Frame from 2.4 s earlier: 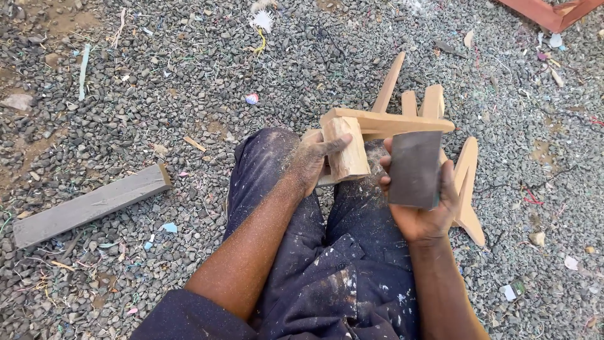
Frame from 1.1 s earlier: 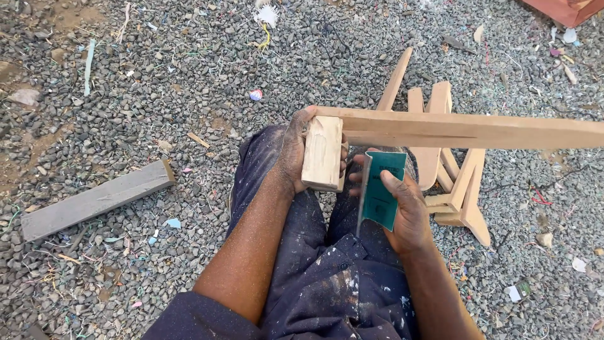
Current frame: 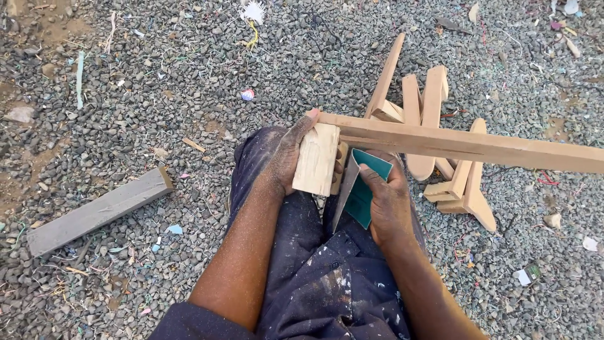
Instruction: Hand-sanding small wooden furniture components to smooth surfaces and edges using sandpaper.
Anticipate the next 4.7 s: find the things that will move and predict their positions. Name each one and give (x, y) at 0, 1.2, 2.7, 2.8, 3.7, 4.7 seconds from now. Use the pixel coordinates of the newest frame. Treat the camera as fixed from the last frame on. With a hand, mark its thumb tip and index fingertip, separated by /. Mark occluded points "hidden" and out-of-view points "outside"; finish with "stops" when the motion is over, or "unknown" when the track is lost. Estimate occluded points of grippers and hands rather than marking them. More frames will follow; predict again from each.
folded dark sandpaper with green backing: (361, 189) (343, 166) (336, 185) (336, 189) (339, 195) (341, 180)
left hand: (311, 112)/(336, 141) (306, 116)/(320, 127) (306, 110)/(326, 123) (306, 111)/(326, 123) (306, 115)/(319, 125) (308, 112)/(322, 117)
right hand: (364, 166)/(369, 152) (359, 157)/(337, 164) (310, 218)/(337, 159) (311, 223)/(340, 159) (335, 235)/(344, 166) (337, 209)/(349, 149)

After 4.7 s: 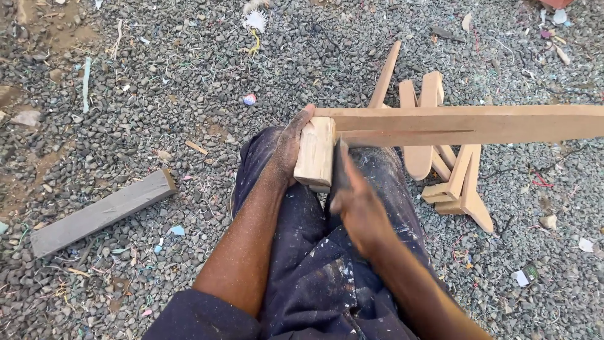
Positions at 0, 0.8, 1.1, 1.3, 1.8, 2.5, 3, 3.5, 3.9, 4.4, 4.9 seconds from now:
folded dark sandpaper with green backing: (339, 175) (336, 174) (336, 193) (334, 185) (337, 161) (338, 174) (336, 176) (332, 180) (338, 179) (335, 180) (335, 186)
left hand: (306, 113)/(320, 119) (301, 112)/(317, 117) (298, 115)/(311, 119) (299, 117)/(313, 122) (296, 114)/(309, 120) (299, 114)/(310, 120) (295, 113)/(310, 119) (292, 114)/(310, 120) (291, 114)/(310, 117) (298, 114)/(317, 120) (292, 112)/(311, 115)
right hand: (336, 202)/(346, 147) (333, 202)/(340, 150) (337, 225)/(343, 168) (330, 218)/(334, 150) (334, 198)/(336, 133) (327, 212)/(339, 151) (326, 216)/(338, 147) (326, 222)/(337, 150) (330, 215)/(337, 148) (335, 218)/(339, 149) (335, 221)/(341, 159)

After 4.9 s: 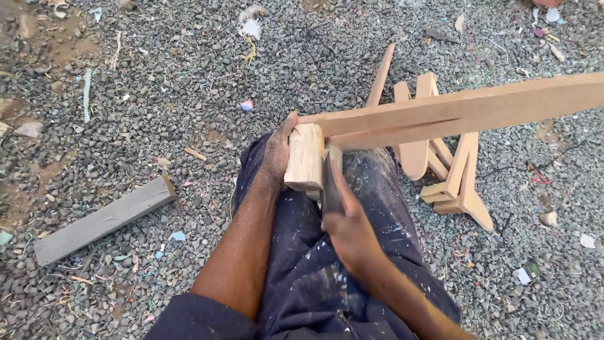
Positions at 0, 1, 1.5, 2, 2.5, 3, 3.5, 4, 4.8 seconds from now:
folded dark sandpaper with green backing: (330, 191) (332, 168) (333, 194) (331, 172) (328, 169) (337, 194) (358, 179) (358, 185) (363, 185)
left hand: (288, 119)/(306, 122) (291, 121)/(308, 123) (291, 120)/(311, 123) (294, 121)/(312, 123) (294, 121)/(315, 125) (291, 117)/(309, 122) (294, 116)/(315, 133) stops
right hand: (331, 226)/(336, 165) (323, 205)/(332, 150) (336, 236)/(336, 164) (338, 210)/(329, 141) (324, 196)/(327, 141) (341, 233)/(333, 159) (369, 192)/(365, 173) (381, 182)/(372, 173) (387, 181)/(379, 172)

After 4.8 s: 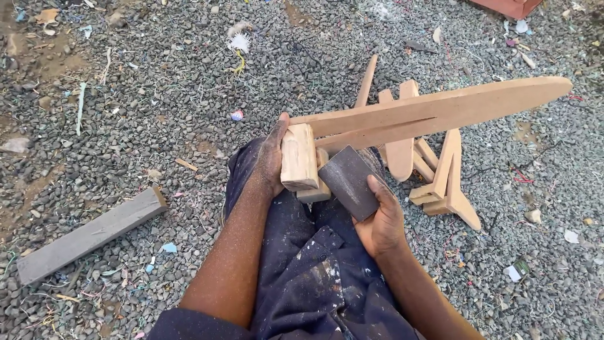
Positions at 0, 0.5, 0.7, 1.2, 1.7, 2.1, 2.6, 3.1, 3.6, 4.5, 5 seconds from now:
folded dark sandpaper with green backing: (350, 182) (350, 182) (350, 182) (338, 190) (315, 167) (321, 173) (323, 186) (311, 163) (319, 158) (311, 184) (308, 193)
left hand: (282, 115)/(302, 131) (281, 116)/(302, 133) (282, 113)/(305, 133) (279, 119)/(295, 128) (295, 130)/(297, 124) (287, 118)/(298, 123) (284, 120)/(300, 125) (289, 122)/(301, 129) stops
right hand: (373, 177)/(365, 169) (371, 177)/(366, 170) (369, 177)/(366, 166) (325, 207)/(333, 161) (303, 173)/(311, 134) (315, 167)/(311, 142) (325, 203)/(309, 155) (318, 186)/(308, 141) (320, 179)/(310, 133) (312, 205)/(311, 155) (301, 225)/(313, 161)

